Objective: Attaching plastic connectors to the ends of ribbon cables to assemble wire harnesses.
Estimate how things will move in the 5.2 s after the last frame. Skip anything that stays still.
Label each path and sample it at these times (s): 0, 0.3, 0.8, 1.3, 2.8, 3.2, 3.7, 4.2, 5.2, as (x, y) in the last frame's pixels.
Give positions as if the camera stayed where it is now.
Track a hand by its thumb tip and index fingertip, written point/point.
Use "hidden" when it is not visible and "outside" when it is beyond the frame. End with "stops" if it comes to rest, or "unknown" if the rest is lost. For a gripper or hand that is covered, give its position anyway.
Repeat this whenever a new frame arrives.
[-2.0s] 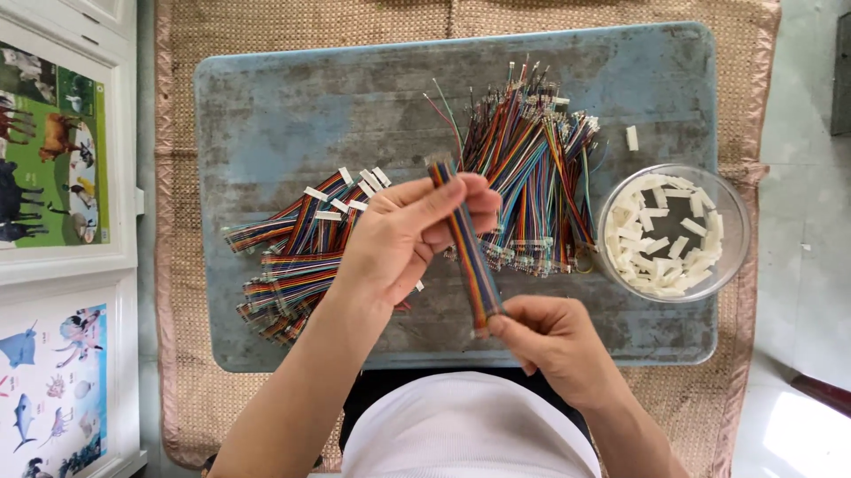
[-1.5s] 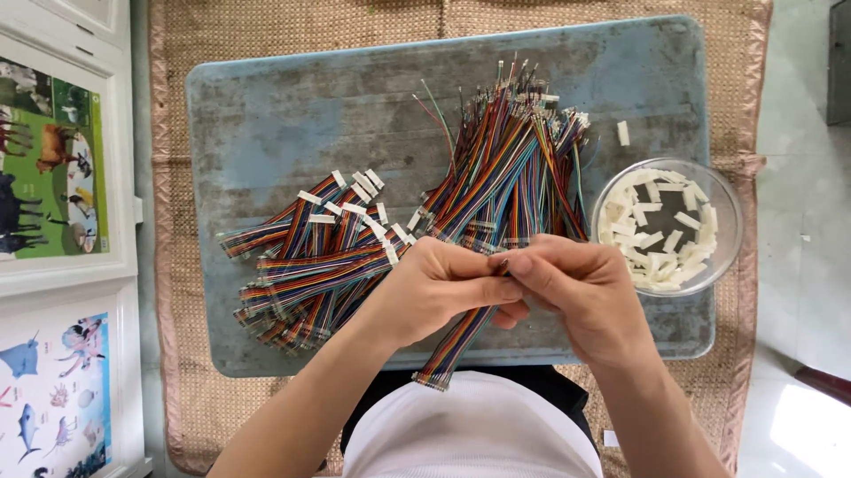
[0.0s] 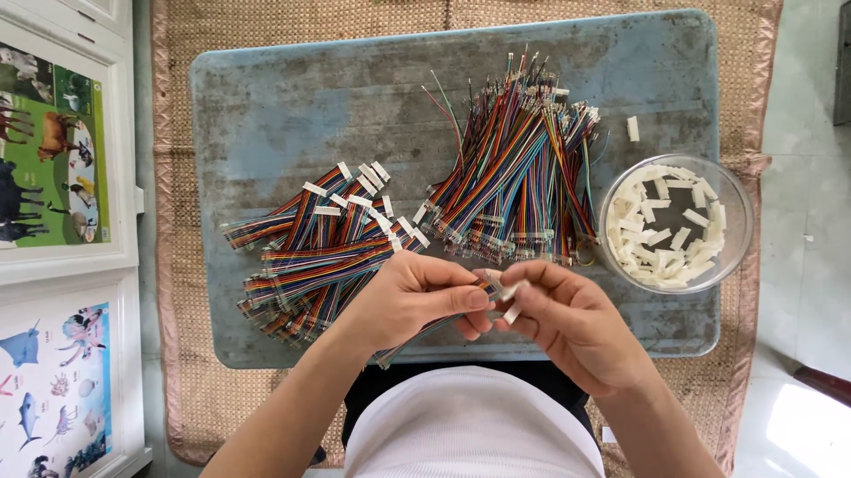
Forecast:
rainbow ribbon cable: (432, 319) (421, 330) (418, 336) (417, 332) (414, 307) (414, 323) (409, 314) (414, 309) (295, 238)
white plastic connector: (509, 291) (502, 295) (506, 316) (503, 312) (499, 292) (492, 307) (488, 298) (485, 282) (359, 230)
left hand: (483, 298)/(495, 305) (497, 328)/(498, 342) (486, 332)/(486, 340) (484, 331)/(481, 336) (480, 302)/(477, 316) (478, 319)/(478, 327) (477, 303)/(484, 311) (475, 293)/(468, 316) (489, 278)/(476, 234)
right hand: (520, 292)/(503, 281) (509, 306)/(493, 259) (517, 315)/(500, 296) (514, 312)/(500, 292) (498, 296)/(500, 279) (489, 306)/(489, 293) (486, 300)/(488, 286) (485, 286)/(487, 275) (494, 268)/(481, 263)

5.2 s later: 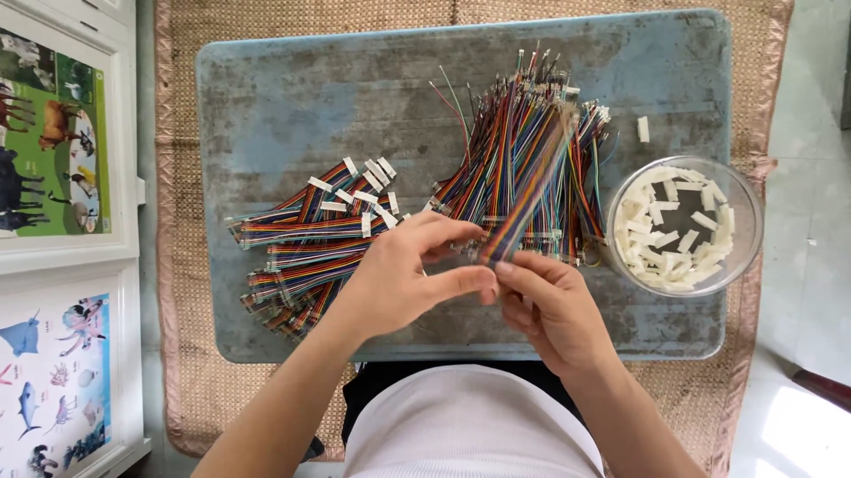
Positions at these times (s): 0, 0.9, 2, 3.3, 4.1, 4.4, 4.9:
rainbow ribbon cable: (528, 190) (470, 272) (470, 243) (455, 316) (427, 310) (426, 320) (421, 308)
white plastic connector: hidden hidden hidden hidden (502, 272) (492, 284) (510, 290)
left hand: (495, 278)/(482, 232) (486, 220)/(499, 230) (489, 236)/(500, 242) (506, 287)/(509, 286) (491, 302)/(498, 312) (499, 320)/(496, 336) (483, 315)/(487, 318)
right hand: (499, 267)/(486, 261) (472, 353)/(515, 375) (467, 329)/(491, 356) (519, 246)/(498, 257) (508, 279)/(504, 211) (498, 293)/(473, 274) (523, 296)/(507, 274)

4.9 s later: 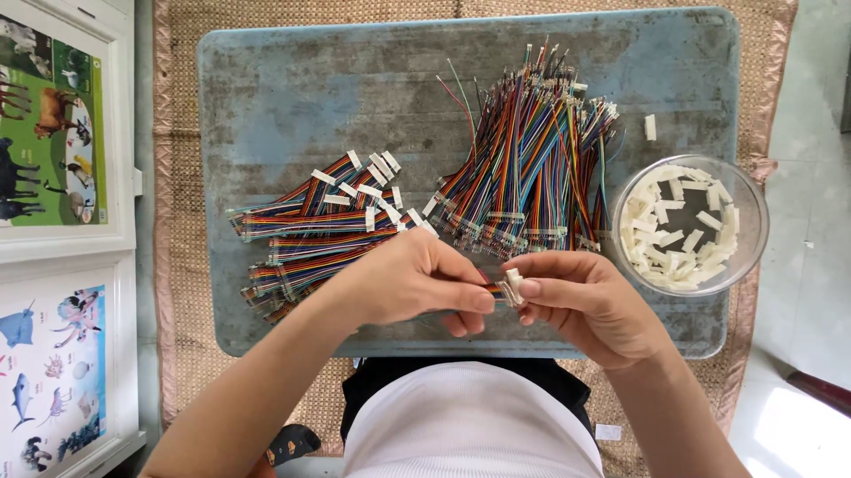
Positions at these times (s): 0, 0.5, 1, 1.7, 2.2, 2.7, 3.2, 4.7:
rainbow ribbon cable: (425, 300) (425, 304) (425, 304) (422, 299) (418, 296) (425, 285) (343, 248) (336, 230)
white plastic connector: (515, 284) (513, 292) (509, 290) (504, 283) (496, 293) (503, 271) (393, 201) (372, 172)
left hand: (489, 307)/(492, 311) (492, 307)/(493, 312) (487, 302)/(488, 311) (484, 297)/(489, 309) (470, 300)/(475, 317) (482, 282)/(463, 300) (389, 221)/(400, 225) (515, 192)/(527, 178)
right hand: (528, 290)/(512, 268) (524, 296)/(510, 273) (522, 295)/(510, 271) (505, 289)/(502, 272) (494, 301)/(494, 288) (499, 275)/(500, 260) (645, 211)/(632, 211) (759, 177)/(746, 196)

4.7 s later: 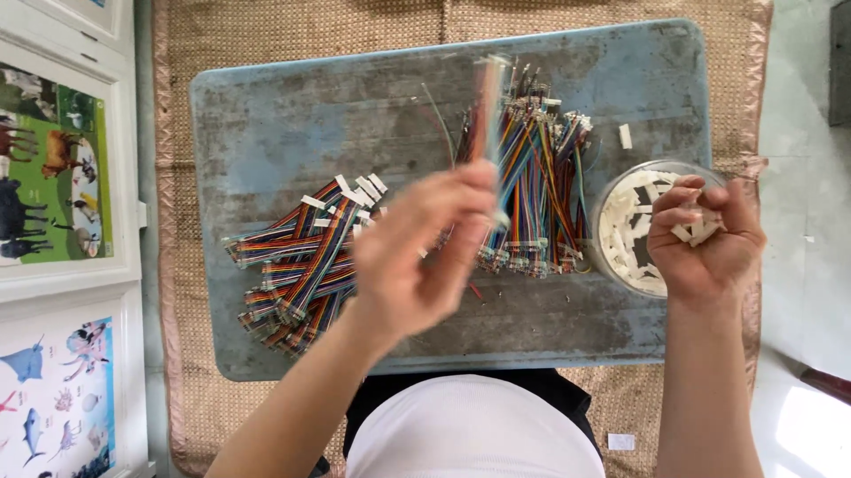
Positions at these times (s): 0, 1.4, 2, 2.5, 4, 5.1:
rainbow ribbon cable: (489, 143) (463, 260) (472, 321) (471, 320) (436, 297) (427, 321)
handful of white plastic connectors: (697, 223) (530, 330) hidden hidden (523, 284) (547, 311)
left hand: (478, 218)/(488, 203) (473, 231)/(490, 244) (507, 293)/(519, 301) (511, 296)/(521, 297) (471, 264)/(484, 265) (479, 302)/(491, 302)
right hand: (732, 182)/(720, 202) (478, 335)/(474, 350) (521, 250)/(512, 299) (511, 253)/(506, 276) (529, 256)/(489, 234) (496, 300)/(486, 280)

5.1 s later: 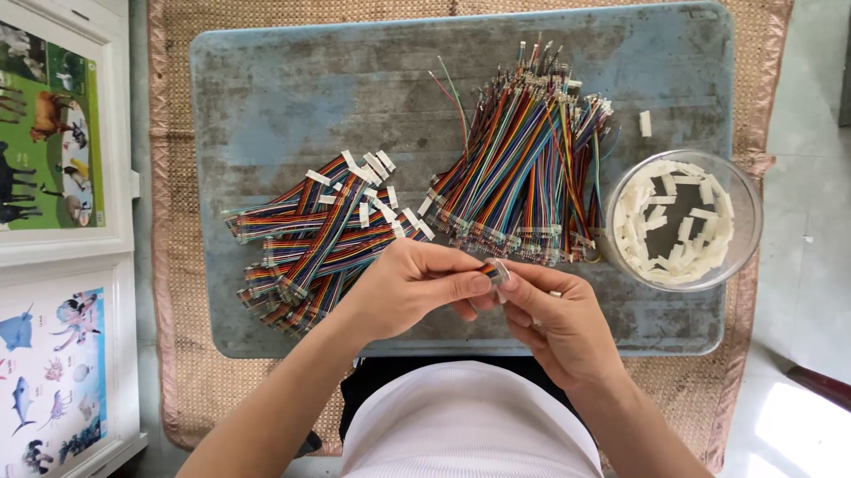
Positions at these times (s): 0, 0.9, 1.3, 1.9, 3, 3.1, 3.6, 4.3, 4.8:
rainbow ribbon cable: (432, 300) (420, 319) (416, 315) (416, 305) (414, 302) (413, 303) (411, 306) (402, 306) (410, 296)
handful of white plastic connectors: (555, 295) (567, 298) (555, 300) (558, 294) (548, 293) (547, 292) (542, 300) (534, 305) (540, 286)
white plastic connector: (501, 271) (503, 299) (502, 292) (500, 295) (495, 296) (493, 297) (492, 293) (482, 298) (487, 279)
left hand: (489, 282)/(500, 283) (481, 321)/(485, 326) (481, 311)/(483, 319) (476, 308)/(479, 319) (474, 306)/(480, 310) (472, 305)/(481, 311) (473, 304)/(477, 310) (459, 304)/(459, 322) (474, 282)/(461, 303)
right hand: (503, 282)/(493, 262) (513, 306)/(498, 276) (509, 309)/(498, 275) (512, 303)/(505, 276) (501, 303)/(495, 281) (498, 305)/(493, 285) (490, 296)/(488, 278) (477, 302)/(479, 284) (487, 287)/(489, 267)

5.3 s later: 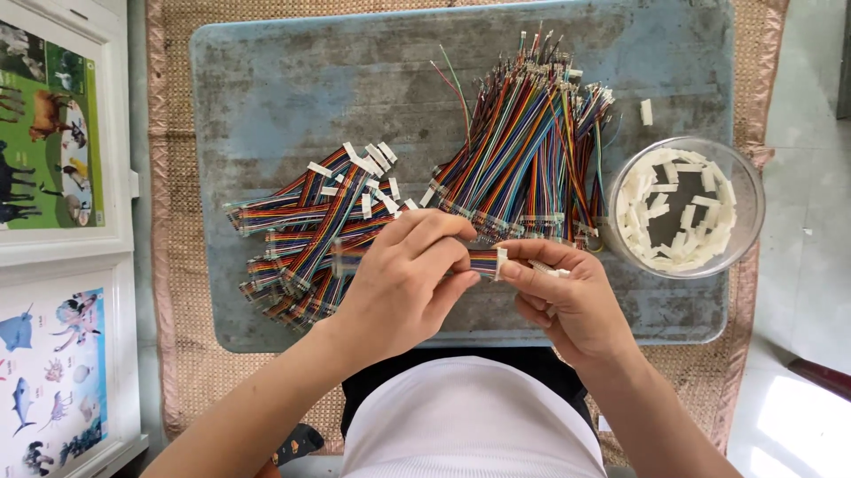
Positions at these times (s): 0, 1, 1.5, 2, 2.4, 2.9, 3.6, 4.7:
rainbow ribbon cable: (416, 260) (417, 265) (416, 275) (410, 281) (332, 241) hidden hidden hidden
handful of white plastic connectors: (549, 270) (549, 267) (547, 279) (539, 278) (565, 275) (517, 276) hidden hidden
white plastic connector: (501, 263) (501, 261) (493, 274) (487, 277) (378, 203) hidden hidden hidden
rainbow ribbon cable: hidden hidden hidden hidden hidden (494, 165) (511, 177) (431, 290)
left hand: (472, 270)/(454, 276) (480, 271)/(465, 278) (465, 258)/(464, 255) (468, 264)/(460, 270) (387, 213)/(380, 193) (454, 204)/(444, 205) (481, 241)/(479, 207) (453, 219)/(473, 218)
right hand: (505, 270)/(501, 254) (505, 265)/(499, 248) (495, 279)/(490, 260) (488, 282)/(484, 268) (566, 217)/(529, 234) (501, 228)/(478, 221) (493, 249)/(476, 244) (492, 296)/(475, 289)

